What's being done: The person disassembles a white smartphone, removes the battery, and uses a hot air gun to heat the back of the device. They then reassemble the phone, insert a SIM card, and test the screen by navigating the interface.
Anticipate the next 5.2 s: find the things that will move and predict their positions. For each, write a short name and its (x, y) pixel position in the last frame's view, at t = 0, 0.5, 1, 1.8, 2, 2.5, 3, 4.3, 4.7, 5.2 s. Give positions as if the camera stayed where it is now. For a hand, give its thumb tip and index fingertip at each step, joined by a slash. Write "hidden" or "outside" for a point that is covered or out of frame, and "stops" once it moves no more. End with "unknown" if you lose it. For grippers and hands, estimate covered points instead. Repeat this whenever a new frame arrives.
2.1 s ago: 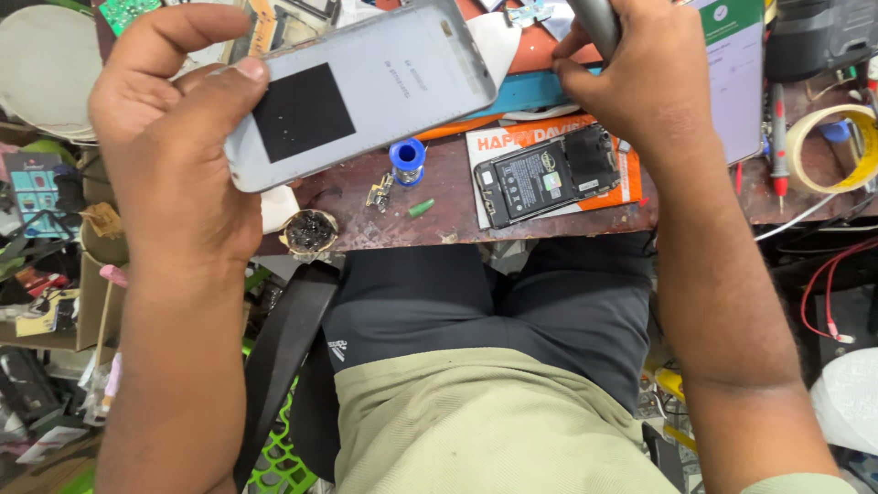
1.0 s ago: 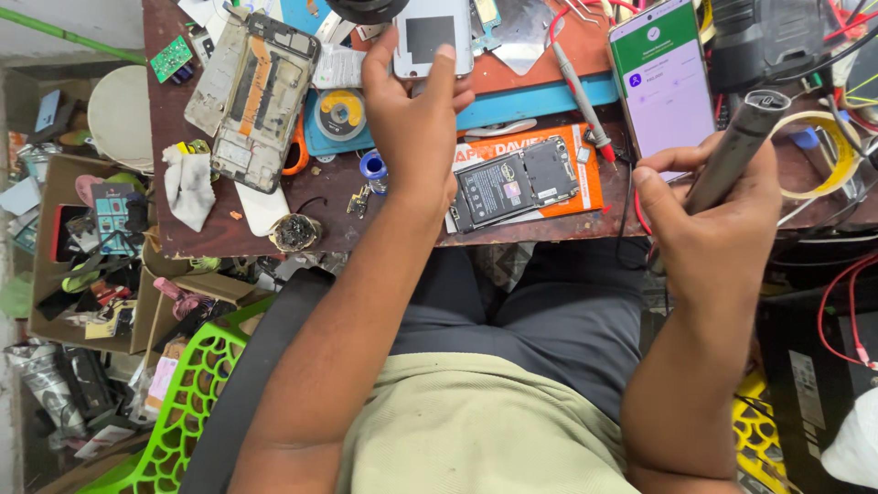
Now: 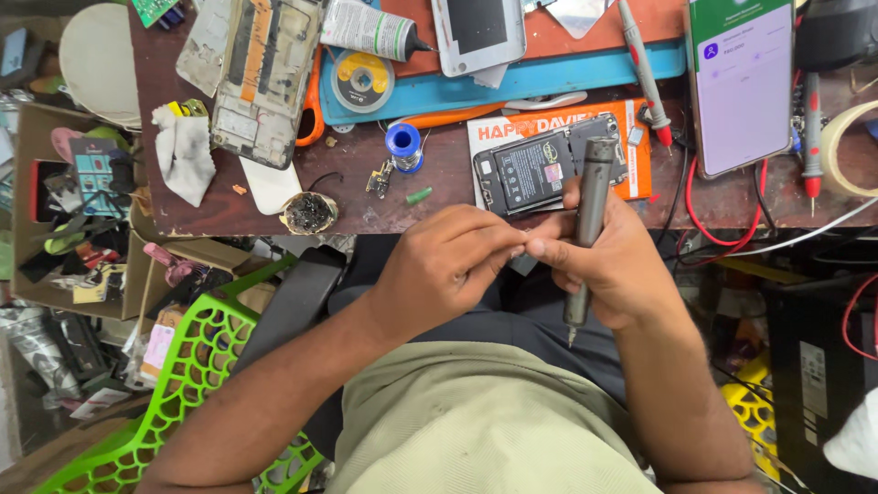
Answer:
grey electric screwdriver: (589, 236) (722, 237) (717, 282) (699, 293) (677, 254) (677, 224) (651, 144) (555, 146) (771, 33) (753, 101)
left hand: (515, 253)/(515, 238) (516, 245)/(505, 231) (518, 249)/(510, 238) (505, 238)/(501, 230) (494, 223)/(493, 219) (497, 208)/(499, 180) (521, 207)/(502, 161) (512, 206)/(491, 165) (510, 206)/(490, 165) (514, 207)/(503, 195)
right hand: (537, 243)/(568, 203) (860, 226)/(794, 187) outside/(779, 301) (858, 392)/(809, 304) (734, 322)/(720, 237) (649, 260)/(663, 198) (616, 174)/(660, 121) (494, 172)/(522, 130) (729, 21)/outside (803, 98)/(778, 84)

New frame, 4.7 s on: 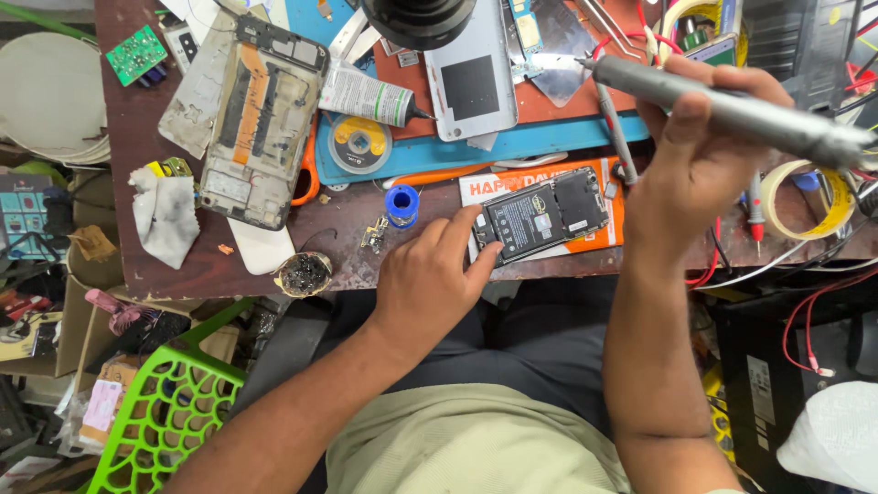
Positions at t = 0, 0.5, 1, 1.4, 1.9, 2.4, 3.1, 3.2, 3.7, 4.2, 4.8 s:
grey electric screwdriver: (724, 111) (706, 159) (663, 215) (665, 223) (645, 270) (651, 266) (622, 277) (621, 276) (583, 298) (567, 295) (571, 30)
left hand: (495, 251)/(475, 212) (503, 256)/(493, 245) (508, 265)/(503, 240) (496, 267)/(493, 254) (492, 272)/(489, 261) (508, 294)/(498, 241) (511, 279)/(480, 199) (510, 278)/(479, 200) (500, 279)/(474, 200) stops
right hand: (691, 102)/(718, 78) (749, 160)/(725, 145) (714, 215)/(671, 207) (706, 227)/(672, 214) (663, 297)/(661, 255) (649, 300)/(677, 247) (576, 294)/(618, 252) (551, 293)/(595, 250) (512, 304)/(544, 266) (507, 300)/(537, 269) (524, 92)/(595, 40)

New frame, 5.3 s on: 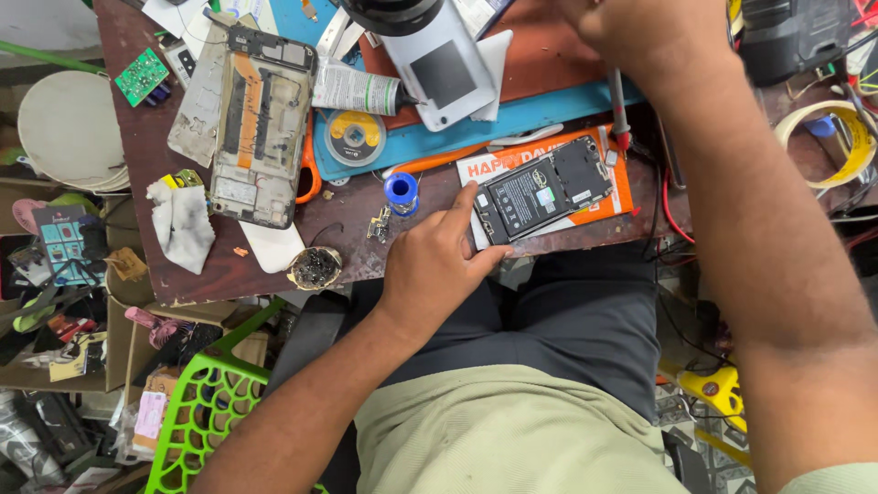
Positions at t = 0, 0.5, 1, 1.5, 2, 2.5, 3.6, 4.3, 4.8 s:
grey electric screwdriver: (593, 7) (630, 13) (667, 19) (667, 137) (648, 153) (635, 188) (624, 205) (605, 181) (569, 184)
left hand: (505, 257)/(472, 185) (503, 257)/(472, 185) (515, 255)/(476, 177) (500, 230)/(489, 212) (495, 230)/(490, 217) (484, 218)/(476, 211) (518, 255)/(482, 166) (519, 255)/(488, 177) (520, 250)/(489, 175)

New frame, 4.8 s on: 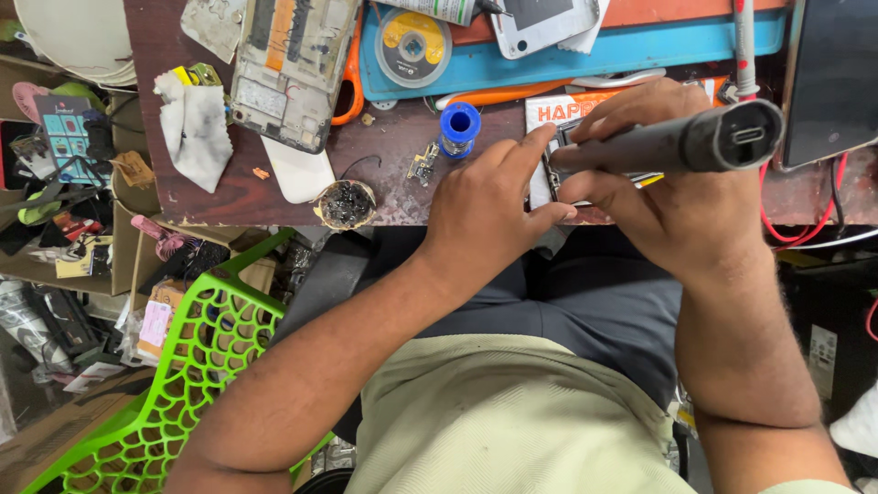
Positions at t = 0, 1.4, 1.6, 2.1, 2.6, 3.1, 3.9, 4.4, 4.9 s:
grey electric screwdriver: (661, 145) (816, 115) (805, 121) (790, 138) (764, 199) (733, 197) (679, 141) (746, 221) (736, 225)
opened black smartphone with exposed battery: (617, 147) (631, 141) (631, 142) (637, 140) (642, 136) (637, 135) (641, 147) stops
left hand: (568, 215)/(551, 123) (561, 217)/(534, 145) (560, 216)/(533, 143) (557, 217)/(532, 143) (556, 218)/(533, 143) (564, 218)/(538, 140) (563, 219)/(539, 129) stops
right hand: (557, 188)/(608, 129) (874, 146)/(866, 114) (861, 152)/(823, 113) (838, 167)/(852, 136) (707, 233)/(773, 165) (652, 221)/(725, 166) (553, 161)/(623, 118) (698, 209)/(731, 187) (649, 198)/(676, 175)

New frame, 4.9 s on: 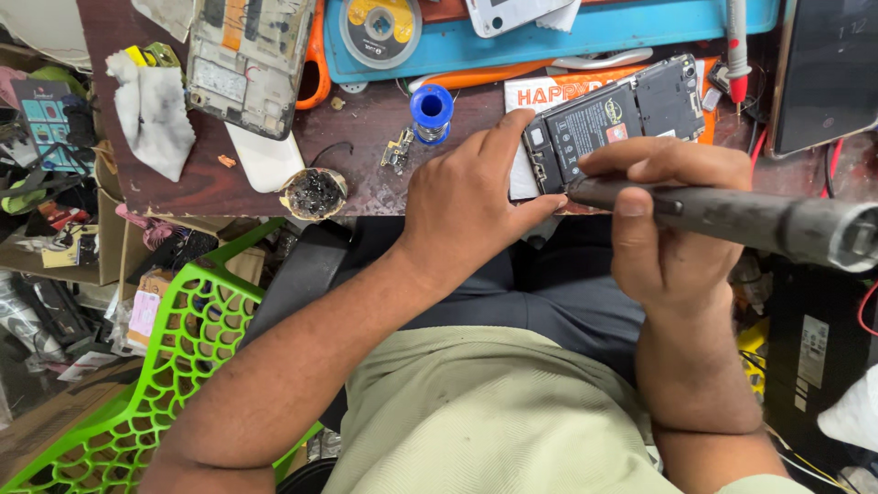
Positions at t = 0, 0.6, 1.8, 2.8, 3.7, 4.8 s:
silver-white phone back cover with black patch: (516, 12) (516, 12) outside (627, 91) (568, 142) (555, 157)
grey electric screwdriver: (720, 215) outside outside stops
left hand: (560, 205)/(526, 111) (553, 197)/(524, 105) (547, 196)/(552, 138) (539, 207)/(545, 191) (527, 200)/(547, 187) (528, 210)/(540, 208)
right hand: (631, 187)/(661, 162) (812, 142)/(795, 95) outside (674, 101)/(701, 92) (637, 141)/(663, 138) (626, 152)/(653, 150)

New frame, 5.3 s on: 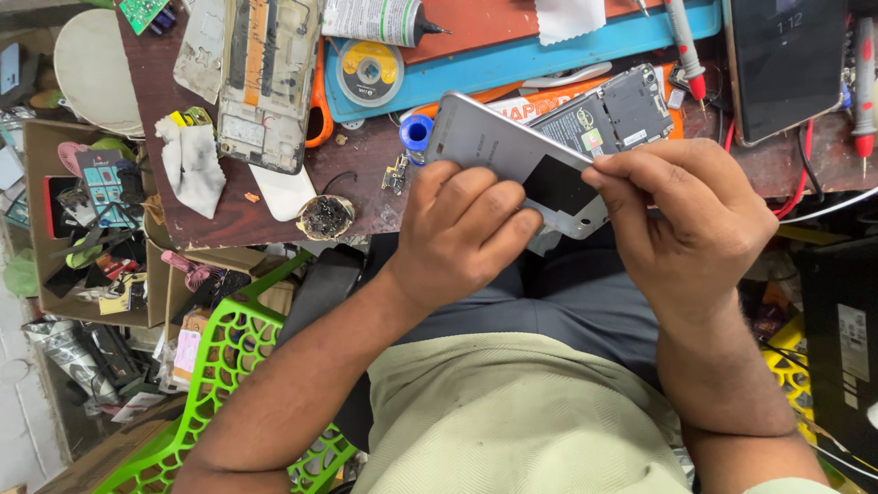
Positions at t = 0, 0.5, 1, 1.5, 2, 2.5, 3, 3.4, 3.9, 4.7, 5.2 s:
silver-white phone back cover with black patch: (521, 165) (514, 173) (530, 173) (529, 176) (530, 176) (524, 178) (528, 179) (533, 286) (528, 210) (488, 151) (490, 178)
opened black smartphone with exposed battery: (597, 123) (597, 123) (597, 123) (597, 123) (597, 123) (597, 123) (597, 123) (597, 123) (597, 123) (597, 123) (593, 168)
left hand: (527, 224)/(529, 212) (526, 225)/(532, 221) (512, 218)/(525, 209) (512, 226)/(525, 215) (513, 227)/(524, 216) (530, 226)/(547, 229) (557, 254)/(541, 224) (550, 264)/(560, 249) (499, 210)/(518, 193) (458, 171)/(476, 144) (470, 189)/(479, 156)
right hand: (593, 159)/(614, 158) (581, 173)/(601, 166) (611, 174)/(633, 168) (616, 182)/(634, 175) (616, 183)/(636, 177) (608, 185)/(624, 179) (601, 168)/(623, 165) (590, 272)/(598, 256) (649, 143)/(665, 115) (655, 171)/(676, 169) (572, 214)/(549, 232)

